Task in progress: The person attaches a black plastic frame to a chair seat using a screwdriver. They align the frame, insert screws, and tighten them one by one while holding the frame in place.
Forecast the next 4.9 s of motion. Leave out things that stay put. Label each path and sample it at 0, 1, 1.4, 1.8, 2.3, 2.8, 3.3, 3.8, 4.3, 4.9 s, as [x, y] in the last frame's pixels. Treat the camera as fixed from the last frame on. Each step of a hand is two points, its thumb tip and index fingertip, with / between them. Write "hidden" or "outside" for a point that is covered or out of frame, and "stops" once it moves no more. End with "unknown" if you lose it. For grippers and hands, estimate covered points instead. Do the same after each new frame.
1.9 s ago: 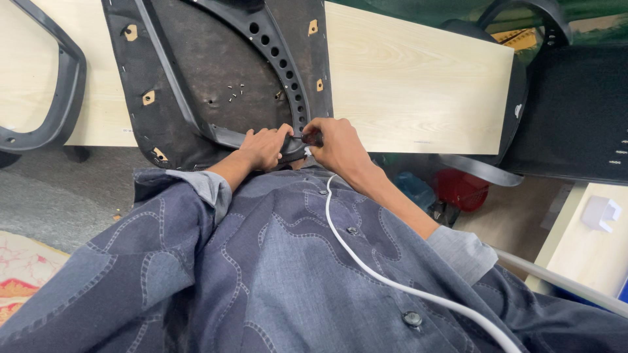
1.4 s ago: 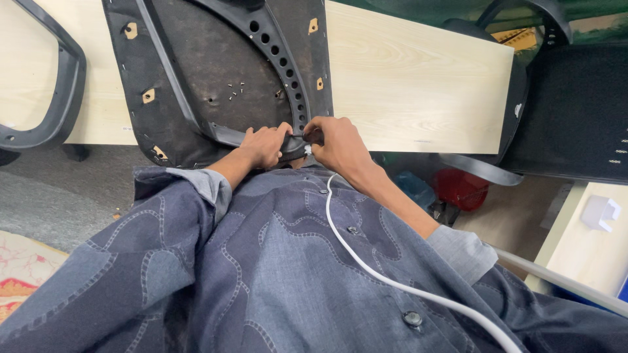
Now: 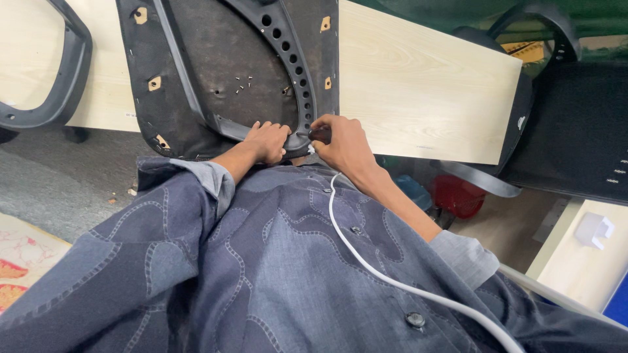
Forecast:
screwdriver with red and black handle: [319, 134] [333, 138] [335, 141] [333, 141] [333, 140] [335, 139] [330, 136] [311, 134] [306, 129] [293, 115]
left hand: [282, 154]/[288, 133] [282, 152]/[293, 128] [288, 142]/[290, 132] [288, 136]/[288, 132] [287, 138]/[281, 132] [284, 137]/[281, 127] [284, 148]/[286, 134] [283, 143]/[286, 135] stops
right hand: [315, 141]/[312, 126] [339, 150]/[337, 131] [340, 151]/[340, 133] [338, 152]/[338, 132] [340, 151]/[338, 132] [340, 151]/[339, 132] [326, 141]/[330, 129] [307, 138]/[311, 126] [308, 134]/[307, 122] [283, 118]/[285, 104]

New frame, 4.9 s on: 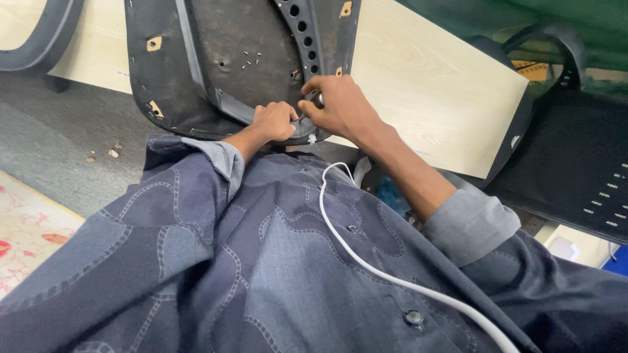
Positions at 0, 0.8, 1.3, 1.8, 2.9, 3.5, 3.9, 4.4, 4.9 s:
screwdriver with red and black handle: [314, 103] [312, 98] [318, 112] [319, 115] [322, 116] [323, 115] [323, 115] [330, 120] [345, 125]
right hand: [304, 105]/[307, 91] [307, 101]/[310, 94] [318, 117]/[315, 109] [322, 120]/[318, 103] [322, 119]/[321, 105] [321, 115]/[322, 111] [321, 124]/[324, 111] [338, 126]/[326, 111] [353, 134]/[345, 117]

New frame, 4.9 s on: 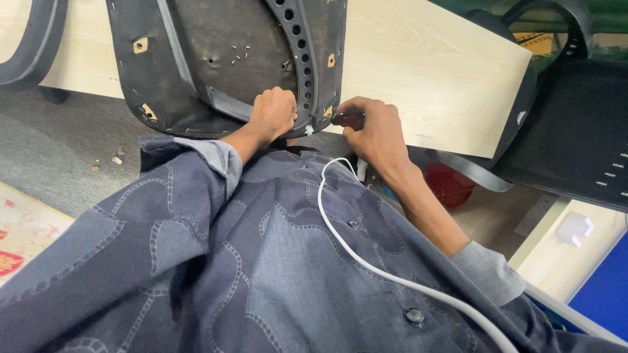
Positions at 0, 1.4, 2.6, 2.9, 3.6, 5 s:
black plastic armrest frame: [286, 10] [286, 9] [294, 26] [294, 26] [274, 29] [274, 104]
left hand: [294, 115]/[290, 115] [293, 122]/[291, 116] [241, 63]/[234, 60] [284, 90]/[272, 80] [289, 132]/[262, 116] [195, 124]/[223, 100]
right hand: [349, 127]/[340, 110] [345, 123]/[336, 106] [344, 124]/[336, 106] [344, 124]/[339, 106] [349, 118]/[346, 98] [337, 125]/[336, 111]

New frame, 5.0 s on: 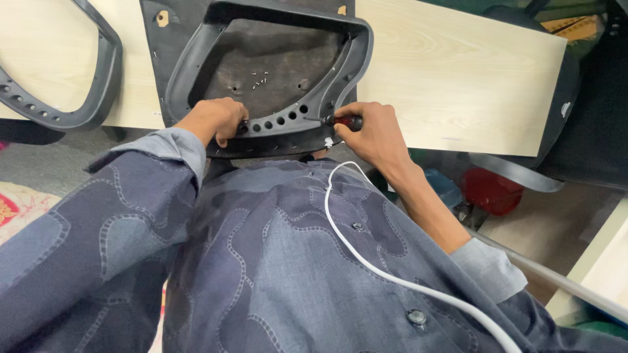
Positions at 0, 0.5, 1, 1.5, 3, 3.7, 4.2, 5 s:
black plastic armrest frame: [286, 119] [277, 129] [277, 130] [276, 130] [274, 131] [270, 132] stops
screwdriver with red and black handle: [339, 122] [319, 115] [313, 113] [297, 101] [291, 104] [284, 96] [279, 94] [290, 89]
left hand: [219, 146]/[242, 122] [261, 151]/[258, 130] [266, 148]/[273, 117] [265, 151]/[272, 118] [268, 148]/[267, 124] [287, 110]/[286, 105] [288, 113]/[281, 96] [295, 112]/[290, 83]
right hand: [338, 126]/[337, 113] [317, 120]/[318, 108] [314, 119]/[313, 107] [303, 104]/[293, 102] [307, 101]/[287, 110] [286, 97]/[300, 97] [291, 106]/[287, 98] [293, 102]/[305, 99]

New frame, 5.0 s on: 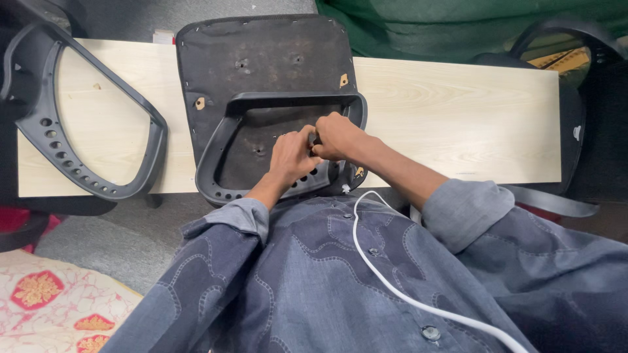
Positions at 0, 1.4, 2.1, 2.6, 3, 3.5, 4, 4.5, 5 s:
right hand: [319, 150]/[328, 146] [322, 144]/[312, 134] [319, 142]/[316, 126] [316, 140]/[320, 126] [317, 141]/[316, 125] [318, 143]/[304, 131] [317, 140]/[306, 129] [310, 140]/[309, 126] [309, 140]/[305, 129]

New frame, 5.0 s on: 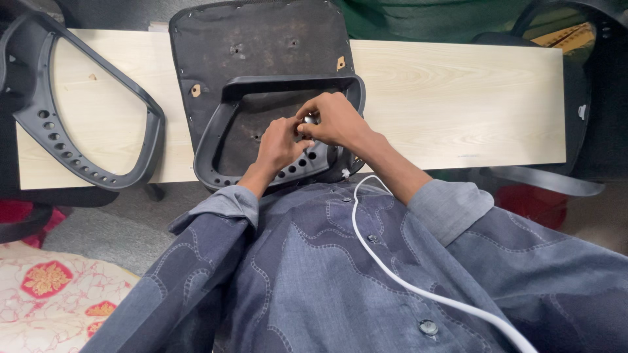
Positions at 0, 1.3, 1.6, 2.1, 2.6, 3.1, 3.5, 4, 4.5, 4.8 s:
right hand: [302, 128]/[298, 117] [307, 132]/[296, 120] [307, 129]/[302, 115] [305, 129]/[302, 118] [305, 128]/[303, 115] [307, 127]/[302, 117] [314, 129]/[299, 120] [315, 131]/[304, 122] [309, 130]/[302, 119] [308, 130]/[303, 117]

